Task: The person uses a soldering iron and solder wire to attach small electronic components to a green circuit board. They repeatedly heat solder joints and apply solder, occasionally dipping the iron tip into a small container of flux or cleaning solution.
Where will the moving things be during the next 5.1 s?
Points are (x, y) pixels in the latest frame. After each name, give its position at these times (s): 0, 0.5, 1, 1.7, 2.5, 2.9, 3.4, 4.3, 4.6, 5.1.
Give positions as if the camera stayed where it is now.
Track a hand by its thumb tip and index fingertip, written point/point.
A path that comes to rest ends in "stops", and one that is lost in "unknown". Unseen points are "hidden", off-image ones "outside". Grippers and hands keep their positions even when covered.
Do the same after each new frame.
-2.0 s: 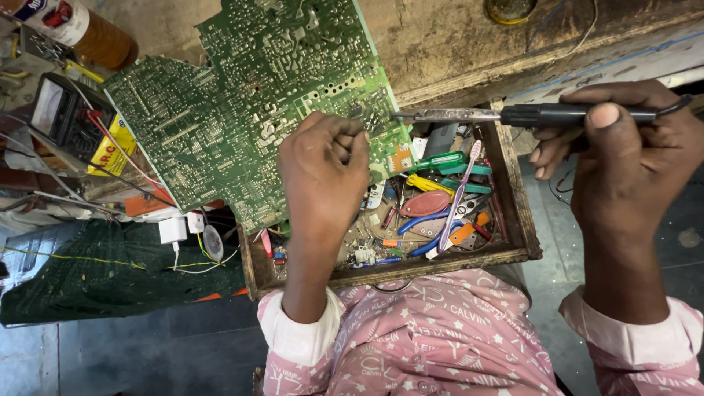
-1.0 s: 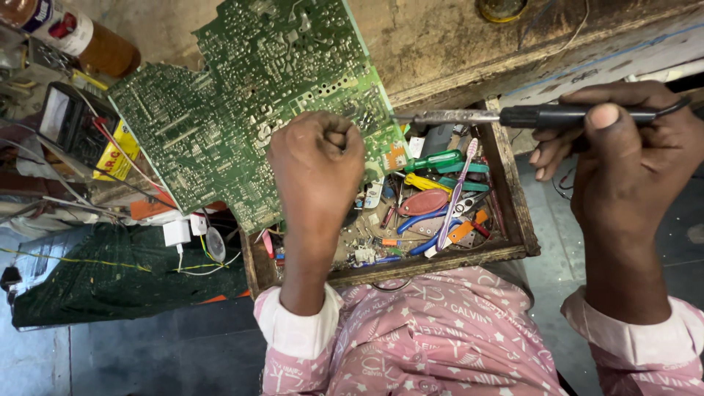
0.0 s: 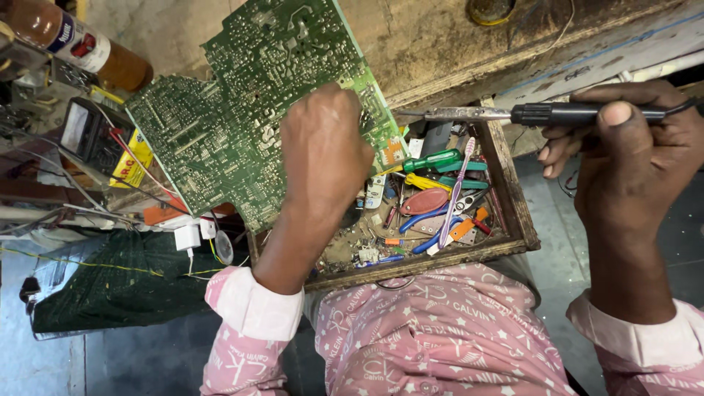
black-handled soldering iron: (537, 113) (540, 117) (553, 109) (672, 41) outside outside outside outside outside outside
left hand: (342, 132)/(347, 125) (344, 121)/(343, 120) (358, 128)/(349, 117) (361, 125)/(352, 110) (385, 181)/(361, 130) (388, 173)/(363, 130) (387, 176)/(364, 132) (383, 179)/(360, 136) stops
right hand: (617, 113)/(591, 121) (617, 110)/(590, 122) (634, 110)/(606, 116) outside outside outside outside outside outside outside

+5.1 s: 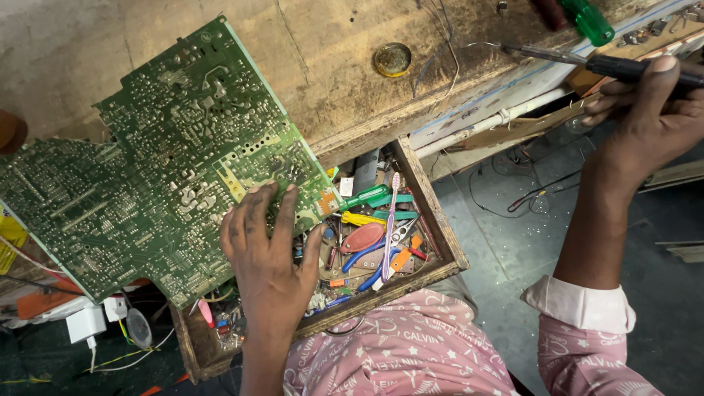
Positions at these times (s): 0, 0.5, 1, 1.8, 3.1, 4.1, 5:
black-handled soldering iron: (605, 65) (611, 71) (653, 22) hidden hidden (418, 144) (415, 132)
left hand: (321, 229)/(292, 189) (318, 232)/(289, 193) (312, 247)/(290, 213) (307, 251)/(285, 223) (319, 250)/(301, 223) (311, 240)/(298, 233) (309, 238)/(296, 232)
right hand: (664, 74)/(631, 85) (668, 86)/(640, 85) (690, 47)/(656, 58) (675, 37)/(651, 53) unknown

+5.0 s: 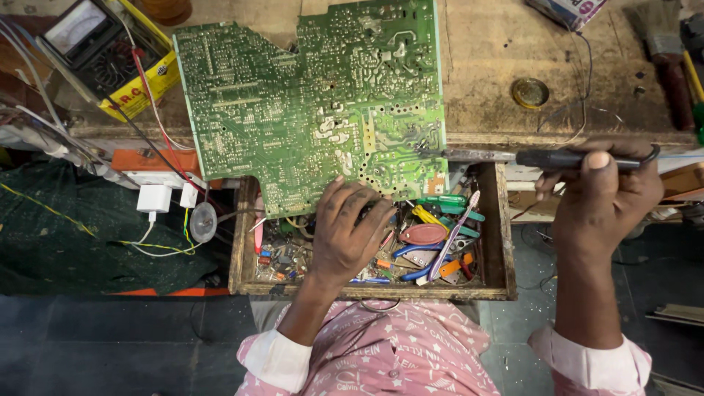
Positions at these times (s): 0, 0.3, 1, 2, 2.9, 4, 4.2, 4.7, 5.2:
black-handled soldering iron: (535, 158) (532, 152) (532, 154) (510, 202) (496, 217) (491, 221) stops
right hand: (601, 155)/(593, 160) (598, 145)/(590, 156) (581, 155)/(585, 154) (538, 212)/(553, 209) (514, 236)/(532, 233) (511, 239)/(522, 229) (508, 241)/(519, 230) stops

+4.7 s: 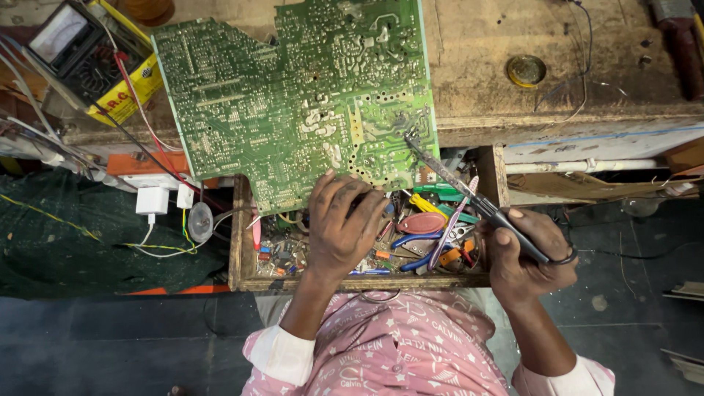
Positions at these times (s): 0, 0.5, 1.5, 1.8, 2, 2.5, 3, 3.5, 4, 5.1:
black-handled soldering iron: (486, 208) (489, 208) (488, 207) (506, 198) (519, 189) (510, 180) (513, 181) (505, 191) (502, 190) (503, 185)
left hand: (383, 202)/(379, 190) (384, 202)/(380, 190) (383, 203)/(377, 191) (382, 202)/(376, 192) (383, 203)/(376, 192) (384, 203)/(379, 191) (384, 203)/(379, 190) (383, 203)/(379, 190) (384, 203)/(379, 191) (419, 183)/(398, 142)
right hand: (505, 229)/(516, 217) (507, 231)/(521, 217) (509, 227)/(520, 211) (529, 226)/(535, 206) (550, 214)/(548, 199) (547, 196)/(542, 186) (550, 201)/(544, 190) (538, 213)/(535, 198) (534, 207)/(532, 196) (536, 201)/(533, 192)

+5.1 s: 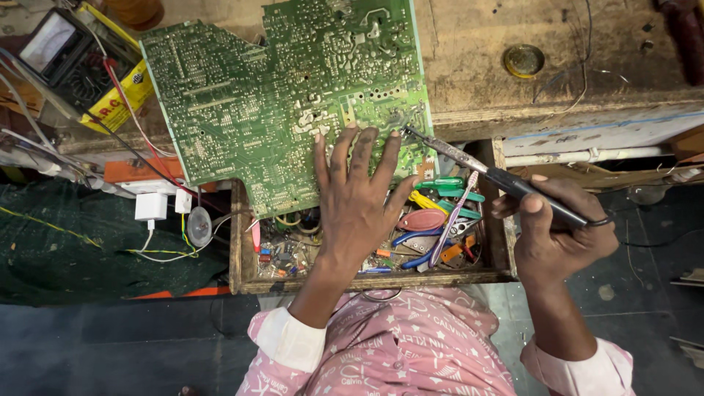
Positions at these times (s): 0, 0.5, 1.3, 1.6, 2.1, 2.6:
black-handled soldering iron: (503, 179) (508, 179) (534, 177) (605, 147) (578, 283) hidden
left hand: (417, 180)/(394, 139) (418, 181)/(395, 140) (413, 183)/(395, 142) (377, 229)/(381, 212) (329, 260)/(330, 249) (323, 248)/(331, 230)
right hand: (536, 195)/(533, 186) (544, 197)/(543, 184) (587, 190)/(583, 183) (633, 210)/(623, 207) (556, 259)/(562, 242) (544, 254)/(537, 237)

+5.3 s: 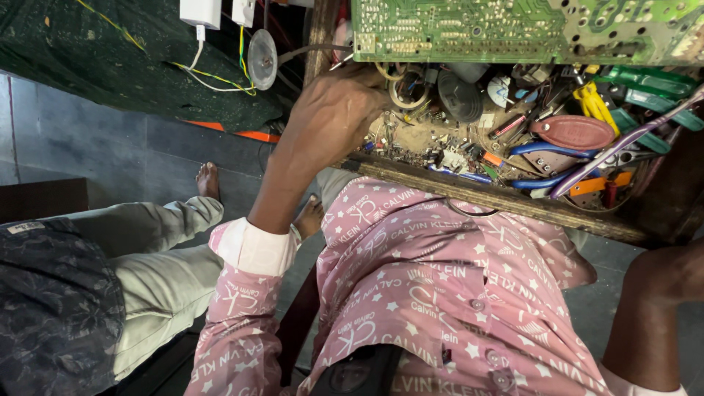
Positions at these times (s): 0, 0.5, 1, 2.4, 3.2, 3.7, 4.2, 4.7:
left hand: (377, 110)/(385, 99) (367, 115)/(385, 102) (367, 119)/(372, 107) (581, 182)/(616, 172) (678, 163)/(693, 152) (486, 199)/(500, 190) (488, 219)/(505, 202) (353, 119)/(348, 113)

